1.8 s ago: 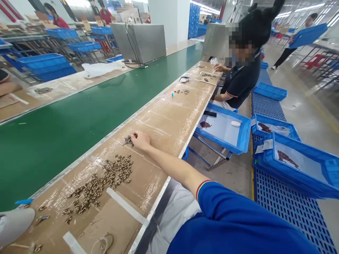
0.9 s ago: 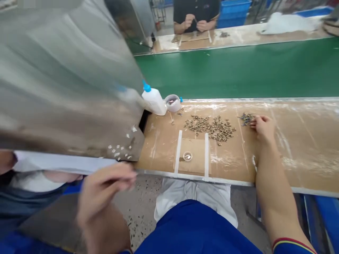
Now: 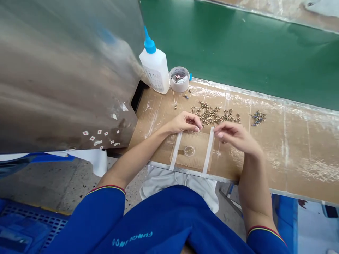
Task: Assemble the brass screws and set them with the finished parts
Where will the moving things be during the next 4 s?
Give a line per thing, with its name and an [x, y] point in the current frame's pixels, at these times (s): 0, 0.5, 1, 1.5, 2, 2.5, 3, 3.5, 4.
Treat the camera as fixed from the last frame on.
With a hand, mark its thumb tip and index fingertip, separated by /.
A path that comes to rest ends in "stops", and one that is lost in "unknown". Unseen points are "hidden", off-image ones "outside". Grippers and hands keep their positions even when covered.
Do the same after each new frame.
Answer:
thin applicator stick: hidden [189, 148] [188, 150] [190, 149] [197, 142] [208, 124] [208, 125] stops
left hand: [203, 133]/[200, 129] [203, 128]/[205, 125] [203, 126]/[207, 126] [204, 126]/[203, 125] [204, 129]/[204, 127] [203, 132]/[203, 130] stops
right hand: [216, 132]/[214, 132] [190, 150]/[190, 148] [190, 148]/[187, 152] [191, 146]/[190, 151] [199, 138]/[199, 142] [214, 121]/[213, 123] [212, 121]/[210, 124] [210, 123]/[209, 126] [209, 125]/[207, 128]

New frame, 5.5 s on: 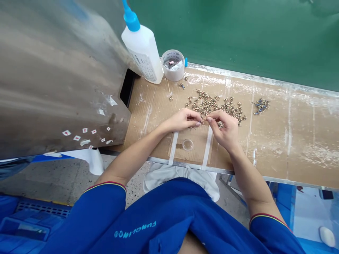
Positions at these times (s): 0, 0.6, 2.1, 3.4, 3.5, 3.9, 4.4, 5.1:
thin applicator stick: [205, 120] [205, 122] [199, 124] [199, 124] [199, 124] [198, 125] [200, 123] [195, 134]
right hand: [207, 117]/[205, 122] [208, 117]/[207, 122] [198, 124]/[201, 128] [198, 125]/[199, 130] [198, 125]/[199, 130] [198, 125]/[198, 129] [198, 123]/[201, 128] [195, 134]/[196, 137]

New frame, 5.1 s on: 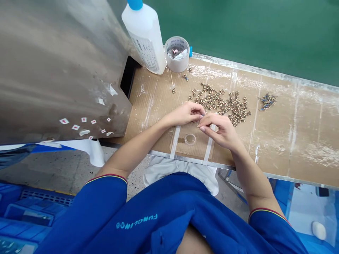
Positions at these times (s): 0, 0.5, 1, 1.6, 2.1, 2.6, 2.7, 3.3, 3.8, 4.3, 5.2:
thin applicator stick: [198, 128] [192, 137] [198, 131] [211, 111] [209, 112] [209, 113] [209, 113] [208, 114] [208, 113] [201, 125] [190, 137]
right hand: [198, 128]/[199, 131] [190, 136]/[193, 140] [201, 128]/[201, 131] [216, 107]/[215, 110] [213, 108]/[212, 112] [212, 109]/[210, 112] [211, 110]/[209, 113] [210, 110]/[208, 114] [210, 110]/[209, 114] [202, 124]/[202, 127] [191, 135]/[190, 137]

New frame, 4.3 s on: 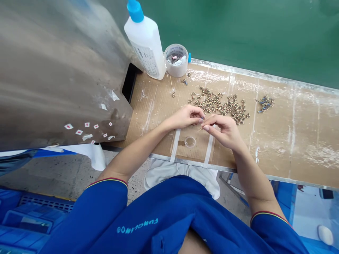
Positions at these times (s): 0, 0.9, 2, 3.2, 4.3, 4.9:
thin applicator stick: [201, 128] [191, 140] hidden hidden hidden hidden
right hand: [202, 127]/[202, 130] [191, 138]/[190, 140] [195, 131]/[193, 131] stops

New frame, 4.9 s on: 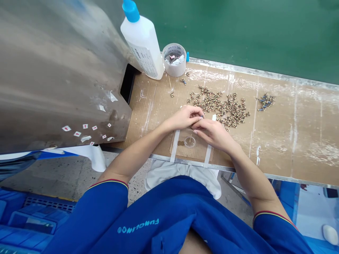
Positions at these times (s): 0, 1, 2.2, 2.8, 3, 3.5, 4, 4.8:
thin applicator stick: hidden hidden [191, 138] [189, 138] [190, 136] [212, 112] [207, 113] [208, 113]
right hand: [195, 131]/[193, 132] [195, 130]/[193, 132] [189, 136]/[190, 139] [189, 137]/[191, 140] [189, 135]/[192, 138] [216, 109]/[214, 110] [211, 110]/[209, 111] [213, 112]/[211, 113]

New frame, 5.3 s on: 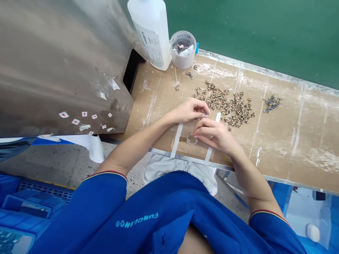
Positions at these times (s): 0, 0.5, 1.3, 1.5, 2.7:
small blue-grey part: [207, 115] [203, 100] [209, 107] stops
brass screw: hidden [207, 111] [213, 107] [212, 107] [210, 109]
left hand: [204, 116]/[209, 117] [205, 105]/[201, 102] [209, 108]/[208, 110] stops
right hand: [194, 136]/[192, 139] [210, 113]/[205, 113] [214, 105]/[212, 105] [212, 105]/[211, 106] [209, 108]/[209, 110]

